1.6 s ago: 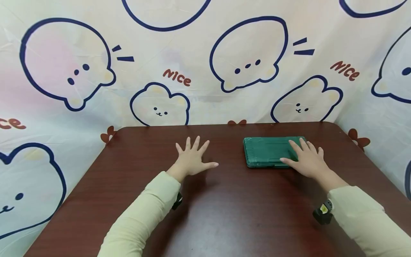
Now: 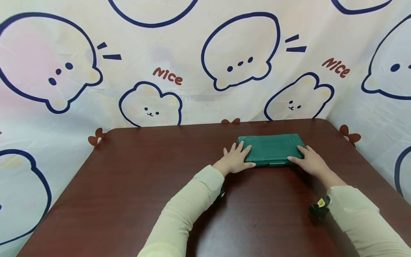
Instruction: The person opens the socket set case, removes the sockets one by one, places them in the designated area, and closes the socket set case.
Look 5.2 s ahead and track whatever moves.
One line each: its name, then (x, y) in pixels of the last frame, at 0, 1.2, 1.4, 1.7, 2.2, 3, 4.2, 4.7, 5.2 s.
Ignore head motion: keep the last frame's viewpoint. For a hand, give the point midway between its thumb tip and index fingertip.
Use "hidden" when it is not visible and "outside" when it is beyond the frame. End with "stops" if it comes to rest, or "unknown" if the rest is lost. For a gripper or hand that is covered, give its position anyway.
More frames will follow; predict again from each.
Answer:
green plastic socket set case: (272, 150) (249, 156) (242, 157) (233, 160) (223, 166) (217, 170) (218, 169) stops
right hand: (289, 151) (265, 158) (258, 159) (251, 163) (240, 170) (236, 175) (223, 189) (218, 181) (215, 178)

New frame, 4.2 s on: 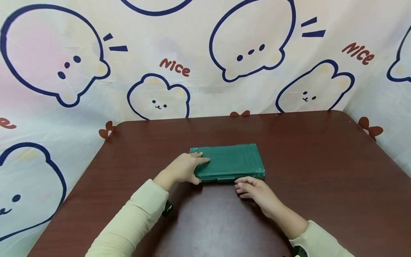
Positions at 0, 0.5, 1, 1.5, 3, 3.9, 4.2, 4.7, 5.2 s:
green plastic socket set case: (227, 163) (227, 160) (228, 160) (227, 161) (226, 165) (223, 173) (222, 173) (220, 171) (221, 164)
left hand: (202, 170) (201, 166) (201, 166) (203, 169) (198, 166) (193, 165) (188, 160) (176, 168) (189, 180)
right hand: (232, 183) (227, 175) (223, 172) (225, 174) (254, 168) (247, 162) (246, 154) (244, 145) (243, 131)

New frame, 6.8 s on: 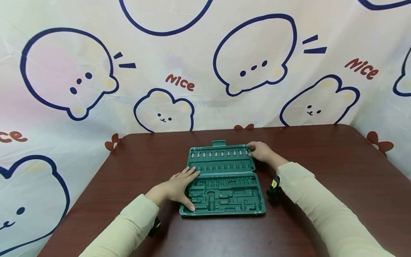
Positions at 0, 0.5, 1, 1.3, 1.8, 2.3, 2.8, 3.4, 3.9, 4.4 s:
small silver bit socket: (247, 152) (247, 152) (247, 152) (248, 151) (248, 150) (253, 146) (264, 157) (271, 164) stops
right hand: (243, 150) (243, 150) (242, 150) (242, 148) (243, 148) (248, 143) (260, 152) (266, 158) stops

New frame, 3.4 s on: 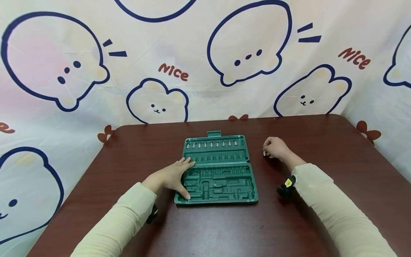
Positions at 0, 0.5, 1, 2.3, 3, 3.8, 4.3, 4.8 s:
small silver bit socket: (236, 143) (236, 143) (236, 143) (236, 143) (234, 142) (235, 142) (237, 141) (257, 142)
right hand: (260, 148) (259, 151) (258, 150) (232, 136) (233, 138) (232, 138) (234, 136) (254, 137)

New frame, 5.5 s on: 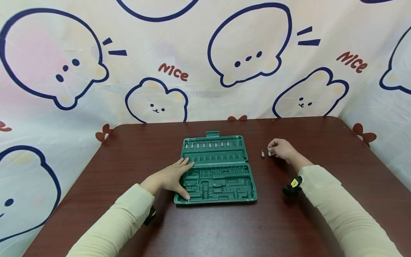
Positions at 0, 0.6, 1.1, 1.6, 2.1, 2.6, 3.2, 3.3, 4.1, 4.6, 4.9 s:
right hand: (264, 148) (263, 150) (264, 150) (262, 142) (242, 138) (228, 138) (224, 141) (225, 141) (223, 138) (223, 137) (227, 132)

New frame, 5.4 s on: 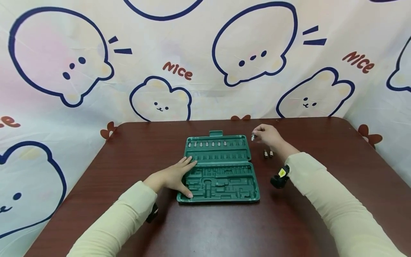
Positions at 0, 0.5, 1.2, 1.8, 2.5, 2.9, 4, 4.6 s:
small silver bit socket: (253, 137) (269, 143) (278, 154) (278, 154) (277, 154) (275, 154) hidden hidden
right hand: (249, 132) (266, 137) (273, 148) (272, 150) (272, 149) (268, 146) (233, 138) (222, 138)

